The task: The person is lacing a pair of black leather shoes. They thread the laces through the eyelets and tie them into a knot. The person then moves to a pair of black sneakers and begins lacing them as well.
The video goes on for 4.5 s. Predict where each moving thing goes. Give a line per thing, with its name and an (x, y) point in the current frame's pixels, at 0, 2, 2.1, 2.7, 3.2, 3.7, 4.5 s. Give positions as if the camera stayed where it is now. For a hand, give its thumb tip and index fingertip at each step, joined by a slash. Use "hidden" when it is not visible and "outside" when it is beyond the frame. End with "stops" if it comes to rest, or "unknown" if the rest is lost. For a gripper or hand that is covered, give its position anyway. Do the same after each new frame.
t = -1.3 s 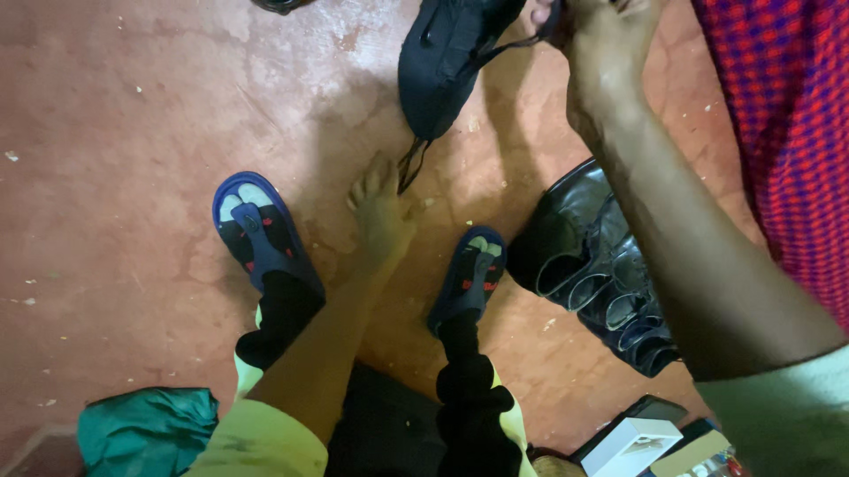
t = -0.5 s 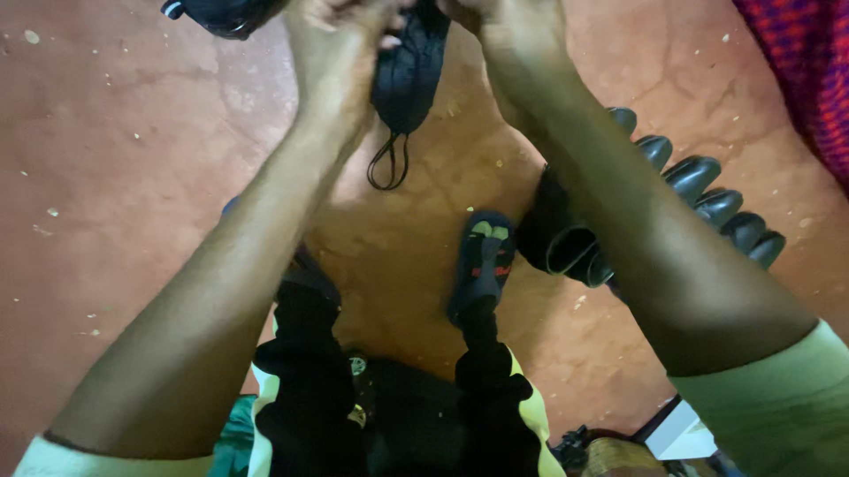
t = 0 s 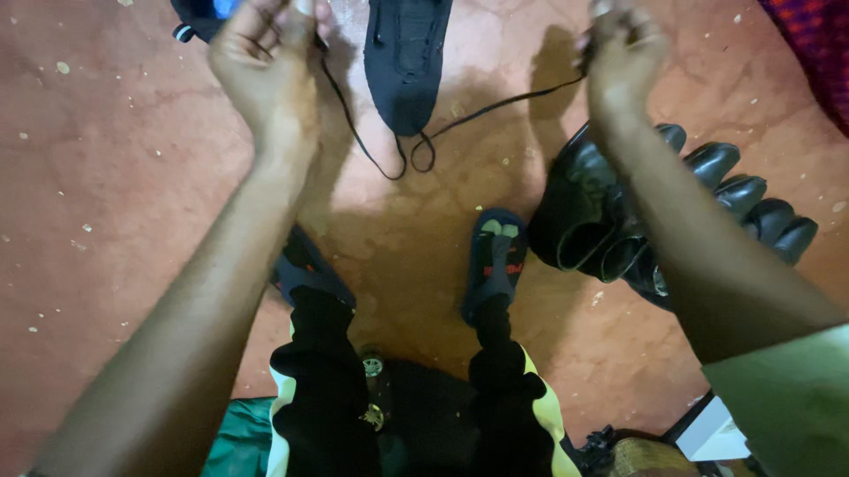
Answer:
black Nike sneaker: (406, 56) (406, 56) (406, 56) (433, 78) (432, 70) (442, 72) (432, 55)
black shoelace: (422, 143) (434, 165) (440, 166) (426, 177) stops
left hand: (304, 3)/outside (391, 121)/(389, 100) (384, 113)/(384, 96) (445, 64)/(410, 57) (430, 71)/(417, 85) (425, 94)/(437, 89) (435, 85)/(430, 84)

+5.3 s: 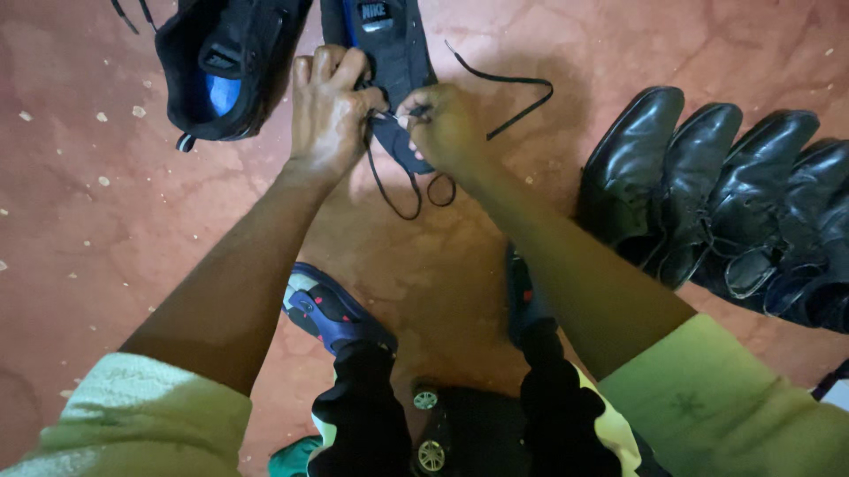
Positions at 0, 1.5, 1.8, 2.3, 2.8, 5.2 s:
black Nike sneaker: (393, 64) (392, 58) (395, 55) (396, 48) (396, 47) (375, 61)
black shoelace: (415, 193) (401, 195) (401, 195) (397, 194) (399, 197) (388, 131)
left hand: (378, 106)/(382, 106) (380, 106)/(370, 93) (393, 113)/(375, 93) (390, 101)/(378, 79) (401, 92)/(384, 78) unknown
right hand: (412, 115)/(400, 119) (406, 126)/(399, 117) (403, 123)/(398, 113) (405, 116)/(400, 105) (405, 113)/(401, 100) (410, 170)/(409, 184)

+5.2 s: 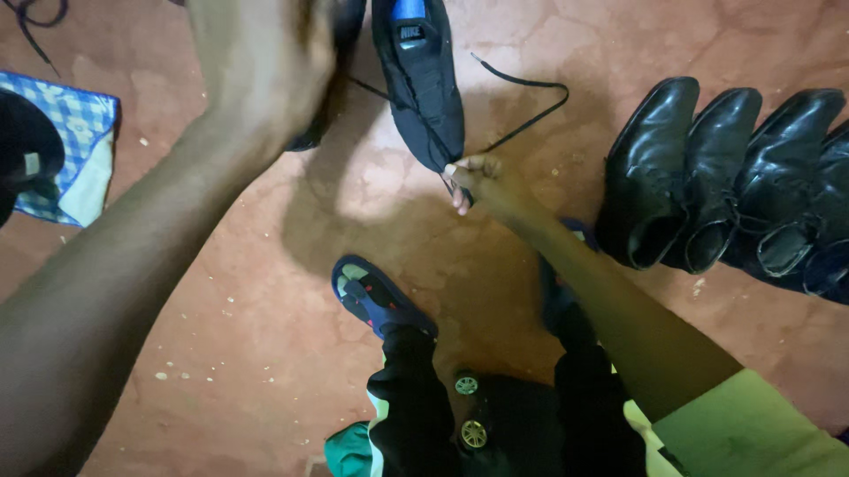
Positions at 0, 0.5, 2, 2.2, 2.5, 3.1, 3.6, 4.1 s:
black shoelace: (431, 135) (425, 117) (410, 104) (411, 97) (426, 115) (419, 109) (414, 98) (414, 89)
right hand: (451, 170)/(451, 184) (438, 157)/(435, 171) (425, 140)/(430, 133) (427, 137)/(430, 134) (431, 142)/(432, 140) (424, 137)/(434, 135) (423, 137)/(424, 116) (440, 116)/(437, 98)

